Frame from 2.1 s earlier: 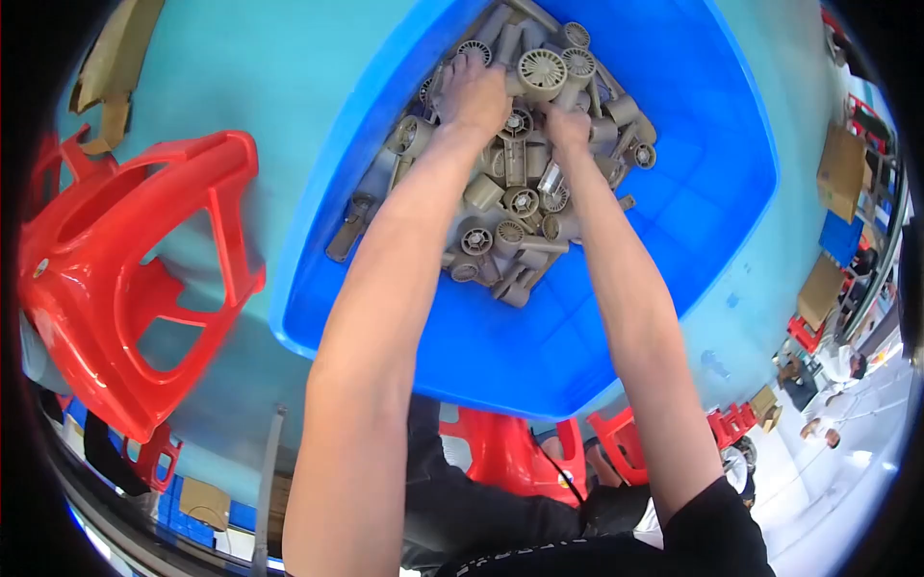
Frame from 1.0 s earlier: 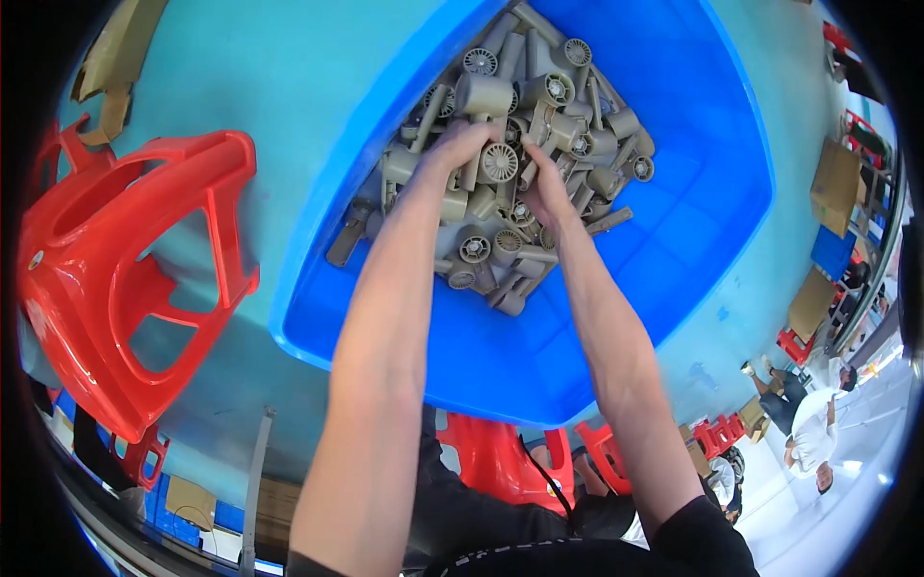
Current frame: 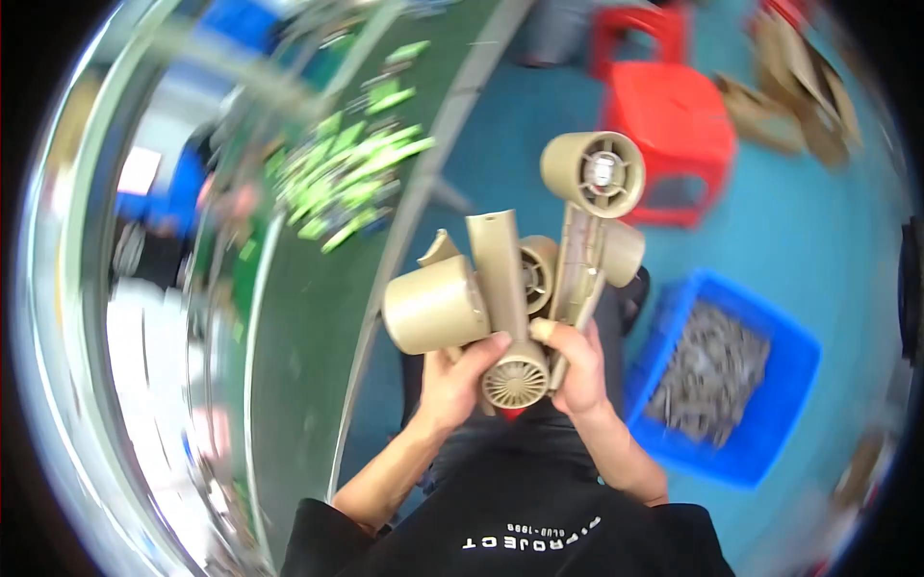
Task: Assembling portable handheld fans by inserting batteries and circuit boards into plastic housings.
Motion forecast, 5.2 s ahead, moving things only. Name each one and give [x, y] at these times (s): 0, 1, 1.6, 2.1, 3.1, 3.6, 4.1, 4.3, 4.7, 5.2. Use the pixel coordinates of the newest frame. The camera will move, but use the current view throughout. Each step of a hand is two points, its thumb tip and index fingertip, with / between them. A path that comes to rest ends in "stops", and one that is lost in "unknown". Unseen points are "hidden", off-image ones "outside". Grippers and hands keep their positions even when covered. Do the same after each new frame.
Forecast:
bunch of beige fan housings: [513, 281] [252, 393] stops
beige fan housing: hidden [222, 393] [228, 397] [213, 356] [288, 366] [292, 351] [294, 347] [294, 347] [281, 349] [252, 380]
beige fan housing: hidden [254, 462] [274, 466] [262, 477] stops
beige fan housing: hidden [307, 441] [307, 441] [289, 451] [269, 456] stops
green battery with circuit board: hidden hidden hidden hidden hidden hidden hidden [293, 249] [239, 237] [257, 413]
left hand: [492, 343]/[474, 301] [255, 448]/[265, 442] [284, 467]/[273, 476] [306, 449]/[267, 456] [328, 399]/[290, 381] [338, 387]/[297, 361] [341, 371]/[313, 363] [339, 364]/[314, 357] [312, 377]/[296, 371] [259, 413]/[245, 402]
right hand: [530, 334]/[514, 293] [274, 339]/[285, 321] [237, 411]/[218, 382] [223, 356]/[200, 335] [311, 244]/[296, 242] [278, 214]/[273, 203] [283, 270]/[285, 262] [288, 254]/[292, 242] [238, 232]/[225, 223] [264, 380]/[250, 372]

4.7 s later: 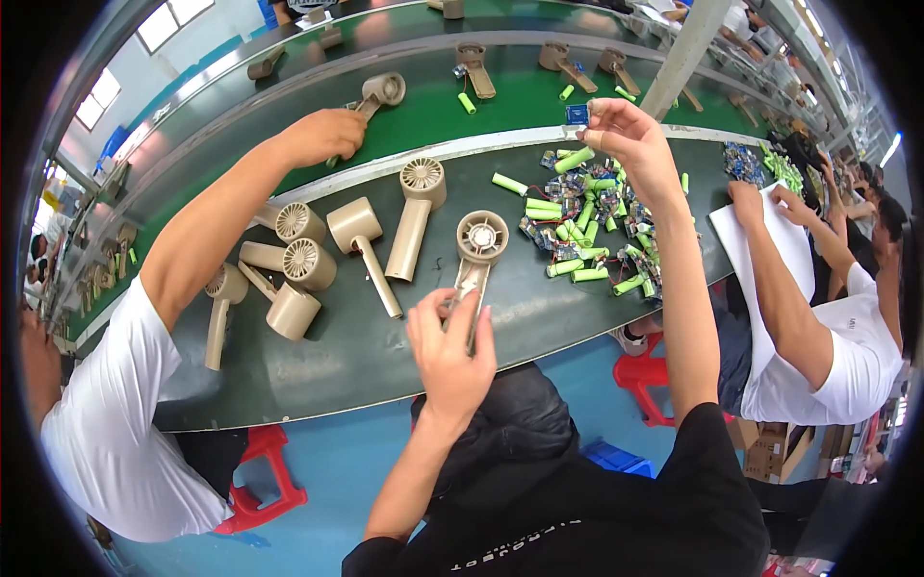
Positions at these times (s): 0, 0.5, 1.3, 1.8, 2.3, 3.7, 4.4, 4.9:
beige fan housing: [478, 254] [468, 266] [476, 271] [478, 270] stops
green battery with circuit board: [576, 138] [430, 303] [440, 292] [430, 288] [451, 291] [460, 287] [463, 286] [468, 289]
left hand: [479, 314]/[475, 293] [435, 307]/[424, 272] [456, 281]/[450, 278] [439, 290]/[438, 281] [451, 293]/[454, 280] [465, 301]/[458, 267] [468, 300]/[461, 266] [469, 305]/[465, 272]
right hand: [586, 140]/[585, 115] [489, 288]/[490, 263] [484, 290]/[484, 273] [469, 287]/[462, 275] [477, 289]/[469, 279] [476, 280]/[478, 272] stops

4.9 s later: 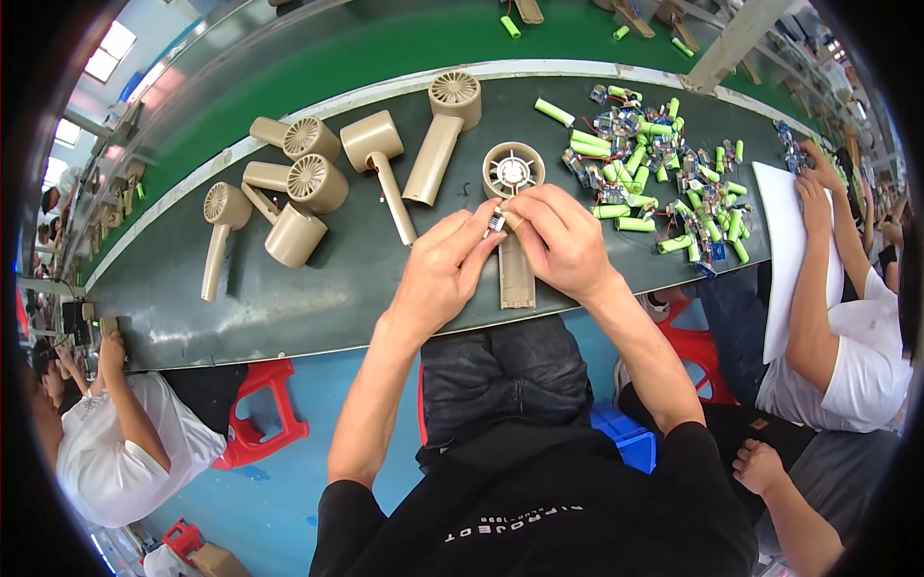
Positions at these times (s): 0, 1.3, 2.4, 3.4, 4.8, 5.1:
beige fan housing: [514, 205] [161, 259] [161, 259] hidden hidden hidden
beige fan housing: [222, 224] [222, 221] [502, 215] stops
green battery with circuit board: [497, 222] [173, 317] hidden hidden hidden hidden
green battery with circuit board: hidden hidden [682, 129] [694, 165] [495, 271] [445, 252]
left hand: [495, 241]/[495, 203] [223, 264]/[202, 236] [504, 275]/[476, 222] [493, 249]/[485, 224] [511, 259]/[505, 245] [485, 239]/[487, 233]
right hand: [513, 217]/[512, 206] [616, 140]/[616, 128] [695, 125]/[680, 102] [698, 160]/[707, 142] [532, 249]/[526, 232] [505, 241]/[501, 225]

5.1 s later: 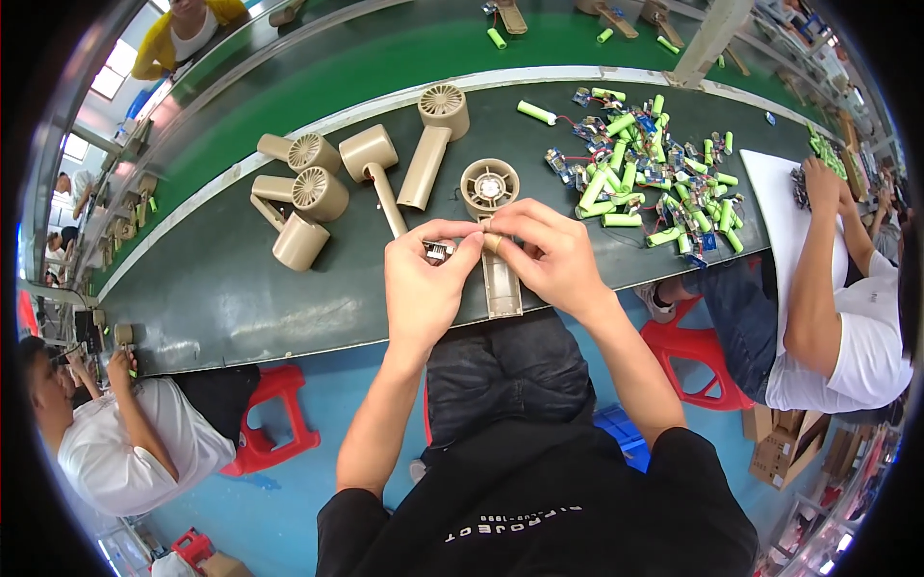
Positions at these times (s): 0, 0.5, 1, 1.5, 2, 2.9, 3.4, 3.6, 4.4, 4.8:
beige fan housing: [494, 216] [492, 220] [492, 220] [492, 220] [491, 221] [491, 221] [491, 222] [493, 222] [184, 253] [183, 256]
green battery with circuit board: [439, 251] [422, 247] [446, 245] [450, 242] [446, 259] [472, 241] [479, 243] [478, 243] [192, 302] [187, 313]
left hand: [475, 237]/[478, 232] [453, 246]/[450, 224] [468, 241]/[465, 242] [470, 234]/[463, 237] [459, 244]/[467, 227] [473, 257]/[473, 217] [476, 259]/[481, 222] [479, 264]/[479, 224] [181, 282]/[176, 264] [262, 227]/[277, 189]
right hand: [496, 239]/[491, 223] [490, 243]/[484, 229] [494, 247]/[488, 231] [493, 242]/[490, 227] [492, 242]/[488, 228] [491, 236]/[491, 227] [495, 237]/[493, 228] [493, 237]/[491, 226] [567, 169]/[574, 146] [579, 173]/[574, 145]

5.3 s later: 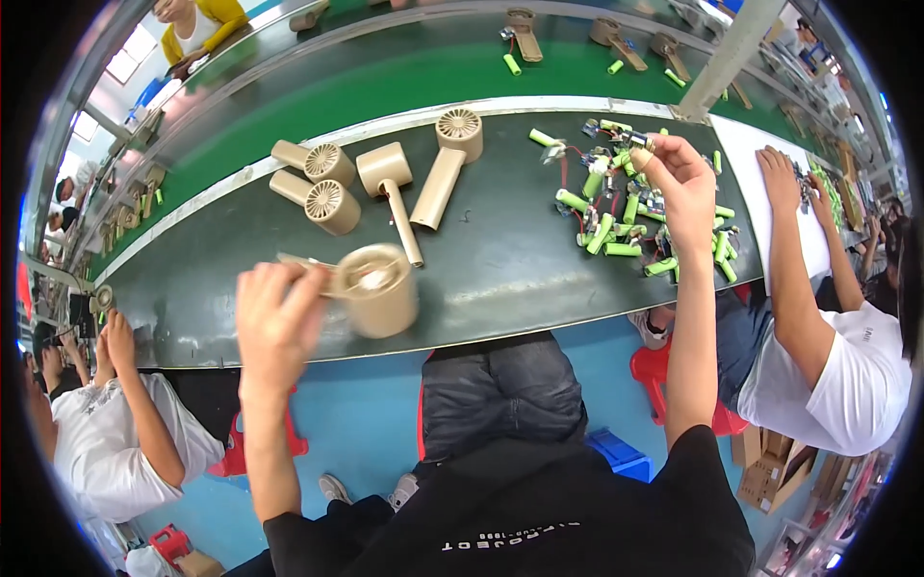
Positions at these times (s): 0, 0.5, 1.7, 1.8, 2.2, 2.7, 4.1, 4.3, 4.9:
beige fan housing: [361, 287] [511, 231] [514, 238] stops
green battery with circuit board: [621, 156] [625, 164] [572, 167] [571, 162] [527, 227] [454, 278] [487, 289] stops
left hand: [320, 296]/[321, 270] [507, 284]/[504, 271] [572, 155]/[576, 110] [565, 147]/[566, 96] [526, 257]/[516, 155] [455, 254]/[458, 222] [489, 270]/[493, 234] stops
right hand: [636, 156]/[641, 143] [646, 154]/[647, 136] [605, 189]/[611, 171] [612, 187]/[618, 168] [546, 190]/[521, 180] [492, 249]/[490, 232] [510, 255]/[512, 244] stops

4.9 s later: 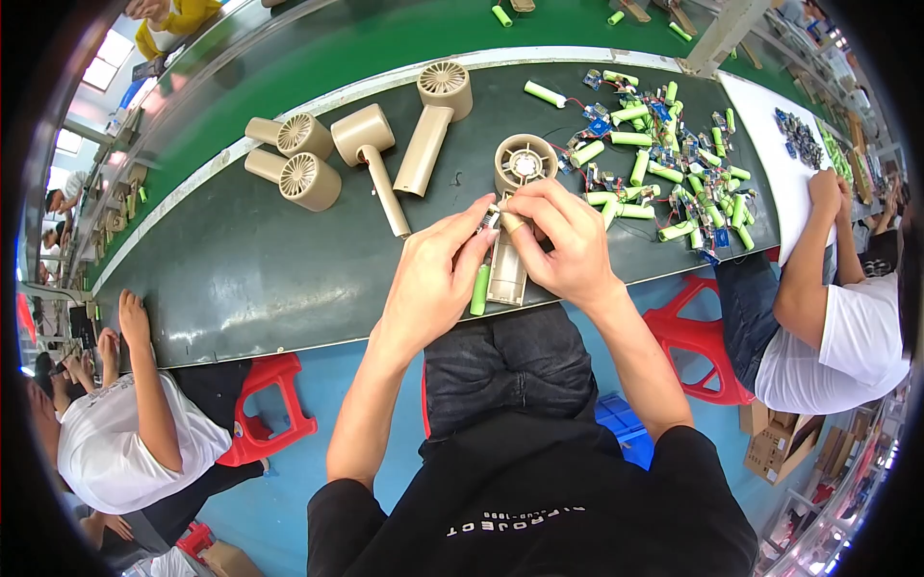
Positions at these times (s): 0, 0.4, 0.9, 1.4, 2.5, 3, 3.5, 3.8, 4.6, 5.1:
beige fan housing: [520, 201] [523, 204] [524, 200] [522, 201] [176, 230] [174, 245] [174, 245] hidden hidden hidden
beige fan housing: [299, 177] [299, 177] [299, 177] [299, 177] [299, 177] [293, 179] [281, 212] [468, 228] [499, 225] [499, 225]
green battery with circuit board: [482, 263] [482, 267] [487, 266] [488, 267] [182, 285] [182, 306] hidden hidden hidden hidden
green battery with circuit board: hidden hidden hidden hidden hidden [582, 122] [594, 102] [625, 103] [528, 218] [514, 221]
left hand: [486, 235]/[493, 198] [488, 239]/[492, 207] [497, 235]/[496, 199] [499, 241]/[503, 203] [184, 258]/[177, 241] [266, 190]/[275, 140] [259, 220]/[265, 184] [466, 260]/[464, 263] [530, 185]/[523, 142] [494, 182]/[497, 149]
right hand: [509, 217]/[512, 207] [512, 226]/[512, 215] [516, 218]/[517, 206] [518, 215]/[517, 204] [567, 189]/[569, 162] [575, 118]/[564, 103] [611, 108]/[608, 94] [643, 88]/[640, 67] [569, 191]/[552, 142] [546, 229]/[525, 203]

